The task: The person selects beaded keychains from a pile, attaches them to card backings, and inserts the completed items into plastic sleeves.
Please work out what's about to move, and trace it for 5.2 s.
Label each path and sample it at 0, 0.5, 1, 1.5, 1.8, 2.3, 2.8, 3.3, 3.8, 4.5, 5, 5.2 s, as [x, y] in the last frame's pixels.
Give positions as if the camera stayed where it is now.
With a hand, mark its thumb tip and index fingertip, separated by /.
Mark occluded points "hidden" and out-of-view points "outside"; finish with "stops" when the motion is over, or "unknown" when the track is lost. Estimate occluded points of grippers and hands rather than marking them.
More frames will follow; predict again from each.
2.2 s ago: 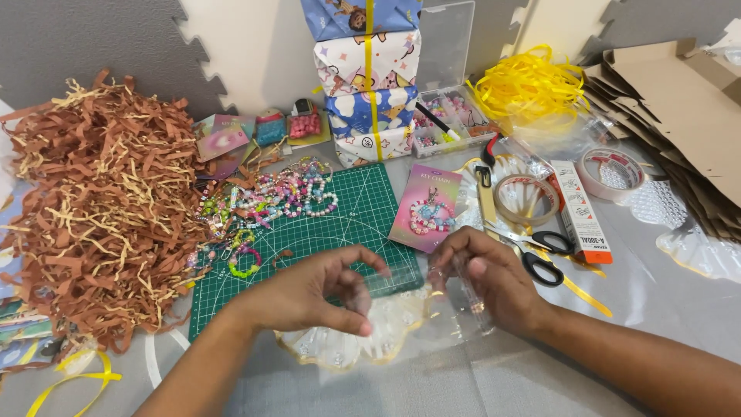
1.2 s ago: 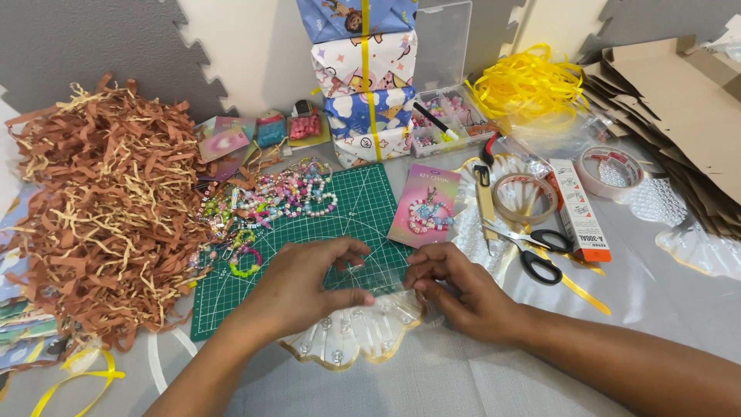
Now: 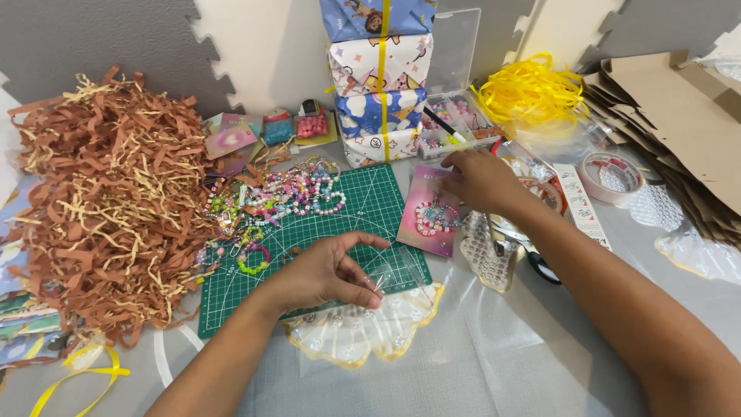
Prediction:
pink card with beaded keychain: [431, 211] [429, 219] [435, 187] [414, 178] [406, 179] [408, 207] [410, 214] [410, 221] [406, 229] [393, 243] [392, 241] [391, 237]
clear plastic sleeve: [358, 308] [355, 289] [350, 252] [354, 256] [352, 257] [351, 264] [353, 289] [371, 315] [377, 318] [382, 323] [387, 306] [384, 296]
left hand: [380, 314]/[389, 251] [370, 287]/[374, 234] [353, 244]/[339, 205] [354, 244]/[338, 207] [353, 244]/[338, 210] [354, 246]/[342, 213] [356, 263]/[359, 230] [369, 271]/[375, 238] [372, 272]/[378, 238] [377, 275]/[383, 240] [374, 264]/[376, 232] [370, 254]/[372, 227]
right hand: [441, 182]/[446, 170] [453, 197]/[448, 191] [467, 171]/[458, 165] [450, 163]/[444, 151] [439, 165]/[433, 152] [436, 184]/[427, 174] [437, 186]/[425, 177] [426, 184]/[418, 179] [419, 195]/[411, 184] [410, 216]/[399, 196] [414, 212]/[403, 179] [415, 207]/[404, 182]

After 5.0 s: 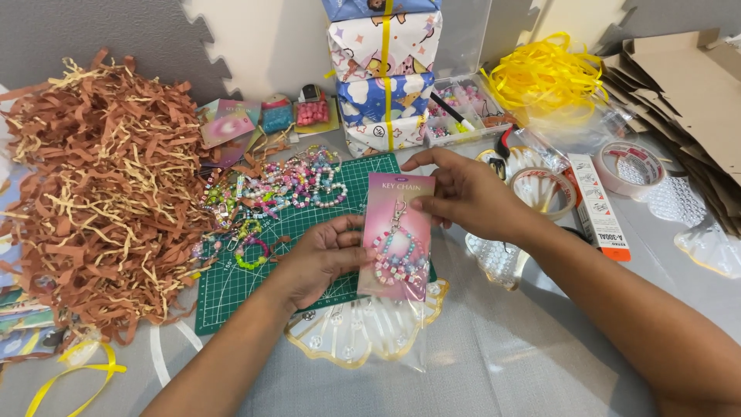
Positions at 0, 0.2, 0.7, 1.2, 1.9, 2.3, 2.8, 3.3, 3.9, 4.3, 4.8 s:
pink card with beaded keychain: [396, 236] [396, 231] [394, 245] [391, 249] [393, 283] [389, 279] [390, 269] stops
clear plastic sleeve: [390, 303] [387, 293] [397, 291] [395, 285] [393, 280] [389, 274] [390, 265] stops
left hand: [377, 260]/[379, 226] [373, 250]/[376, 221] [375, 247]/[389, 235] [369, 249]/[383, 232] [362, 238]/[377, 232] [373, 242]/[379, 221] [358, 221]/[360, 213] [357, 220]/[360, 214] [351, 214]/[358, 214] [351, 219]/[358, 214] [353, 221]/[357, 210]
right hand: [420, 206]/[408, 170] [420, 200]/[409, 173] [415, 211]/[407, 186] [406, 195]/[400, 189] [398, 211]/[390, 216] [400, 220]/[396, 195] [397, 226]/[394, 215] [398, 211]/[391, 212] [401, 212]/[393, 212] [410, 216]/[403, 193] [404, 208]/[400, 209]

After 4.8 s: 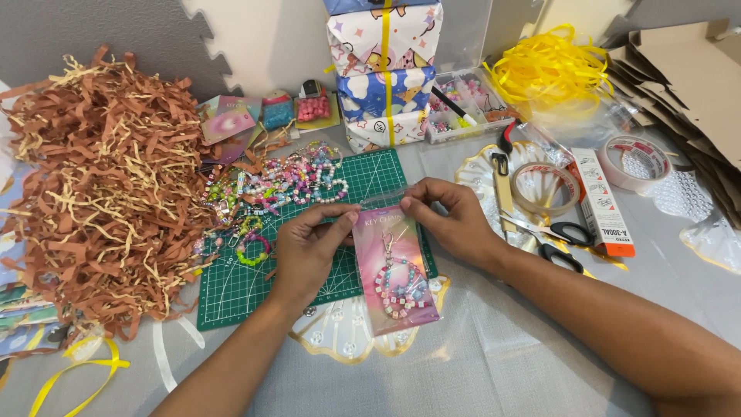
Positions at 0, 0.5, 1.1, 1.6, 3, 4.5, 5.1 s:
pink card with beaded keychain: [395, 269] [394, 265] [389, 265] [389, 265] [392, 269] [387, 249] [410, 237]
clear plastic sleeve: [394, 265] [394, 261] [389, 263] [389, 263] [392, 269] [387, 249] [410, 237]
right hand: [405, 204]/[401, 205] [405, 200]/[395, 198] [395, 206]/[386, 201] [396, 205]/[385, 196] [396, 211]/[389, 209] [379, 231]/[380, 224] [408, 201]/[400, 198]

